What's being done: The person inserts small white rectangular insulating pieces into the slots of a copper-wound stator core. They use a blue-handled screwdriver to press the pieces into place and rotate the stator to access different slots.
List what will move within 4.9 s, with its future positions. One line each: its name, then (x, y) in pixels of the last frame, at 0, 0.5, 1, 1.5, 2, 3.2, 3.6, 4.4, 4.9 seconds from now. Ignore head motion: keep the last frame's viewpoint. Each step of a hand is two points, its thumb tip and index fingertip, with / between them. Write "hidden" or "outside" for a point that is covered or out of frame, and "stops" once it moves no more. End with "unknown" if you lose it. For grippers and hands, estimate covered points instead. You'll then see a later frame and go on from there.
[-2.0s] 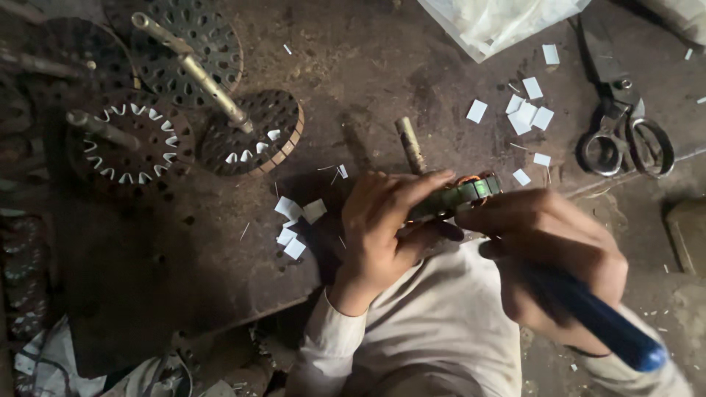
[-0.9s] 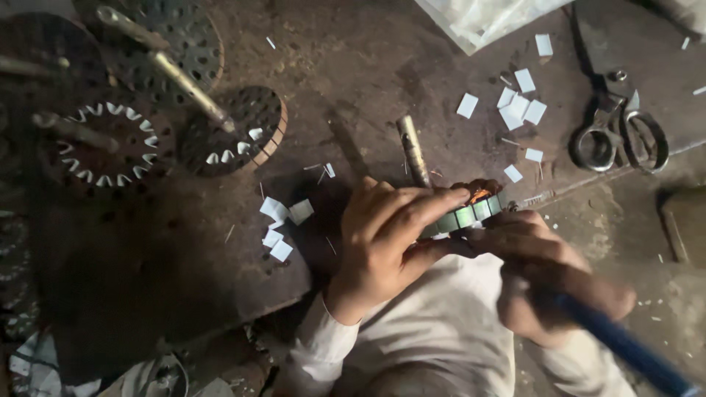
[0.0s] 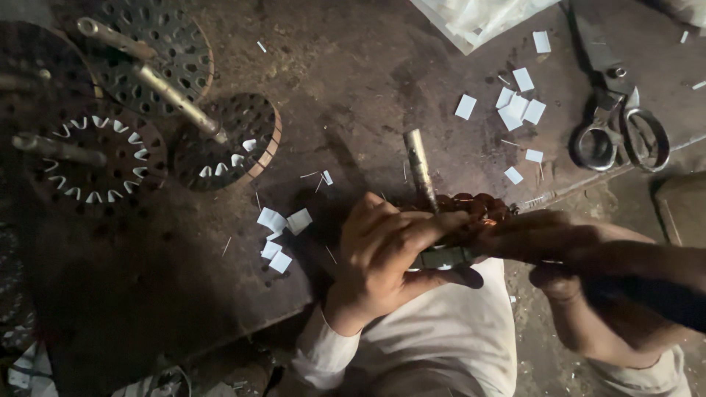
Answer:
copper-wound stator with shaft: (447, 235) (445, 239) (453, 237) (453, 233) (453, 234) (454, 243) (452, 237) (433, 230) (431, 228)
blue-handled screwdriver: (601, 285) (569, 296) (560, 185) (655, 157) (641, 253) (579, 286) (574, 266) (489, 286) (490, 288)
left hand: (465, 280)/(450, 216) (469, 275)/(455, 229) (482, 290)/(459, 233) (491, 299)/(481, 238) (485, 301)/(470, 242) (471, 292)/(470, 257) (474, 301)/(456, 243) (475, 295)/(430, 221) (469, 288)/(429, 233)
right hand: (552, 274)/(541, 269) (493, 254)/(505, 267) (517, 232)/(547, 196) (613, 198)/(609, 153) (612, 263)/(630, 243) (543, 269)/(544, 263) (528, 279)/(517, 249) (457, 267)/(477, 219) (458, 280)/(475, 235)

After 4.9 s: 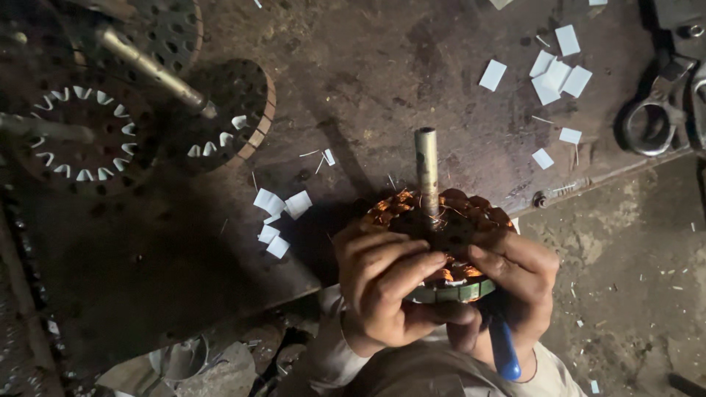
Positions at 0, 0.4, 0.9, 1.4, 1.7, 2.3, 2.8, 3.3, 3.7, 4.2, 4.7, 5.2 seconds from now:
copper-wound stator with shaft: (437, 245) (436, 250) (426, 257) (397, 231) (400, 218) (399, 220) (401, 216) (395, 217) (401, 215) (394, 223) (408, 217) (410, 218)
blue-handled screwdriver: (496, 322) (498, 315) (475, 317) (604, 280) (704, 271) (654, 224) (605, 362) (563, 264) (632, 292) (576, 297) (569, 306) (605, 268)
left hand: (472, 320)/(433, 255) (472, 320)/(437, 248) (451, 295)/(421, 252) (403, 248)/(379, 188) (424, 246)/(398, 179) (423, 249)/(394, 181) (422, 237)/(394, 183) (419, 239)/(389, 178) (411, 231)/(395, 179) (414, 254)/(402, 199) (432, 249)/(407, 200) (422, 249)/(419, 196)
right hand: (461, 308)/(488, 256) (452, 299)/(486, 248) (412, 297)/(454, 210) (650, 264)/(603, 236) outside/(675, 268) outside/(686, 223) outside (667, 357)/(602, 309) (705, 381)/outside (513, 290)/(643, 270) (518, 250)/(531, 233) (546, 241)/(534, 220)

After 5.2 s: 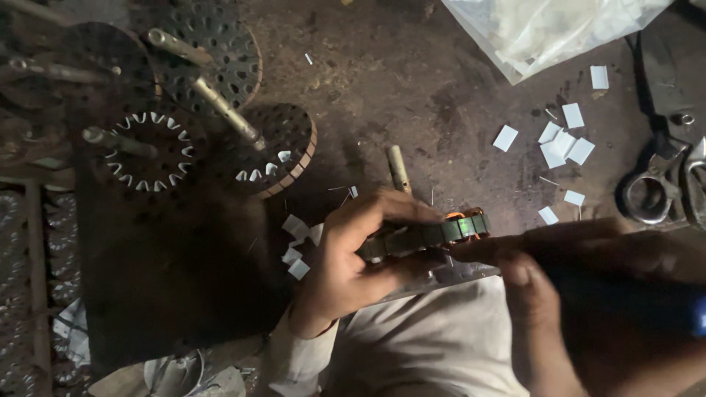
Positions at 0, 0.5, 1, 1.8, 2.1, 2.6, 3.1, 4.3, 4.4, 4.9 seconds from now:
copper-wound stator with shaft: (419, 236) (423, 239) (423, 238) (419, 240) (420, 240) (418, 242) (415, 240) (421, 242) (419, 243) (404, 211)
blue-handled screwdriver: (574, 281) (574, 314) (593, 284) (556, 288) (566, 295) (571, 296) (572, 292) (413, 355) (621, 389) (492, 187)
left hand: (429, 265)/(427, 217) (444, 269)/(430, 222) (444, 266)/(427, 218) (427, 270)/(412, 227) (421, 270)/(414, 231) (427, 267)/(412, 230) (427, 265)/(411, 229) (424, 277)/(407, 226) (421, 271)/(410, 224) (400, 204)/(379, 157)
right hand: (526, 256)/(520, 243) (553, 294)/(540, 278) (659, 303)/(621, 263) (520, 277)/(590, 253) (523, 274)/(598, 261) (535, 283)/(616, 264) (537, 268)/(598, 246) (420, 351)/(422, 331) (464, 329)/(471, 304) (477, 194)/(492, 160)

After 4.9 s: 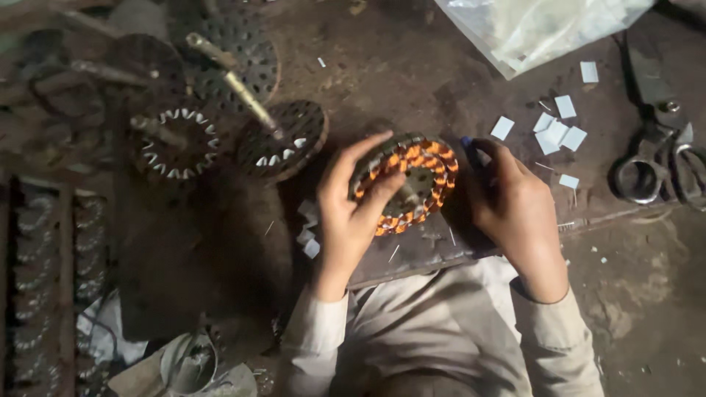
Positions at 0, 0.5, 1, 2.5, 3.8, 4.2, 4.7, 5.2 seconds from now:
copper-wound stator with shaft: (404, 184) (399, 185) (399, 185) (399, 185) (399, 185) (399, 185) (399, 185) (386, 199)
blue-handled screwdriver: (485, 176) (475, 172) (466, 191) stops
small white insulating piece: (312, 248) (317, 245) (321, 241) (368, 276) (365, 278) (371, 274) (376, 286) (400, 302)
left hand: (400, 177)/(384, 138) (331, 199)/(297, 161) (325, 250)/(315, 234) (361, 279)/(355, 260) (363, 287)/(359, 275) (370, 278)/(362, 271) (380, 286)/(367, 268) (355, 191)/(341, 167)
right hand: (472, 182)/(484, 152) (467, 182)/(478, 158) (462, 230)/(468, 201) (385, 279)/(375, 267) (381, 277)/(380, 270) (381, 277)/(383, 268) (390, 289)/(388, 280) (417, 302)/(418, 293)

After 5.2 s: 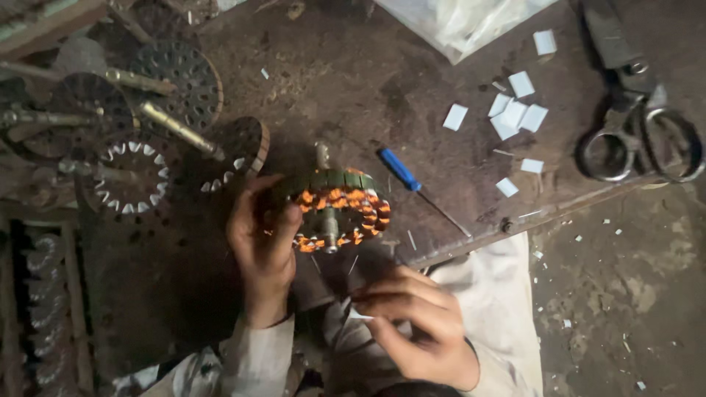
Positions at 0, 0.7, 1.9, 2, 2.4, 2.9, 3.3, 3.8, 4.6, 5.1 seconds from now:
copper-wound stator with shaft: (329, 207) (331, 219) (368, 241) (369, 241) (375, 239) (381, 240) (368, 252) (380, 265) (385, 263) (384, 257)
small white insulating piece: (359, 314) (358, 311) (405, 262) (401, 261) (403, 255) (417, 253) (388, 272) (392, 293) hidden hidden
left hand: (296, 203)/(285, 175) (306, 242)/(295, 206) (374, 271)/(366, 223) (375, 271)/(367, 224) (383, 267)/(372, 219) (401, 280)/(391, 214) (404, 290)/(373, 226) (399, 307)/(379, 249) (410, 317)/(392, 269) (404, 317)/(385, 255)
right hand: (372, 314)/(370, 307) (380, 318)/(380, 311) (428, 274)/(431, 266) (423, 270)/(425, 264) (422, 269)/(418, 266) (418, 268)/(416, 255) (387, 322)/(428, 215) (394, 320)/(417, 245) (409, 356)/(426, 266) (441, 266)/(445, 201)

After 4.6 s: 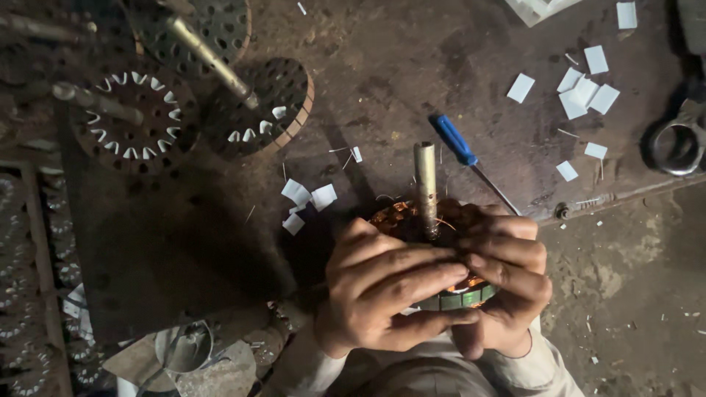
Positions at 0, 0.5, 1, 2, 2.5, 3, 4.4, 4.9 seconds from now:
copper-wound stator with shaft: (432, 256) (437, 251) (453, 253) (426, 252) (393, 226) (394, 218) (396, 221) (400, 214)
blue-handled screwdriver: (473, 165) (473, 165) (473, 165) (473, 165) (473, 165) (470, 162) (568, 307) (552, 314)
left hand: (471, 320)/(458, 268) (463, 319)/(448, 251) (480, 319)/(458, 254) (469, 316)/(427, 253) (393, 240)/(368, 202) (403, 245)/(391, 183) (420, 244)/(405, 194) (422, 237)/(403, 184)
right hand: (464, 360)/(485, 264) (548, 277)/(535, 197) (499, 168)/(518, 158) (453, 316)/(470, 246) (496, 183)/(520, 156) (484, 178)/(497, 165) (500, 257)/(622, 268) (497, 269)/(596, 303)

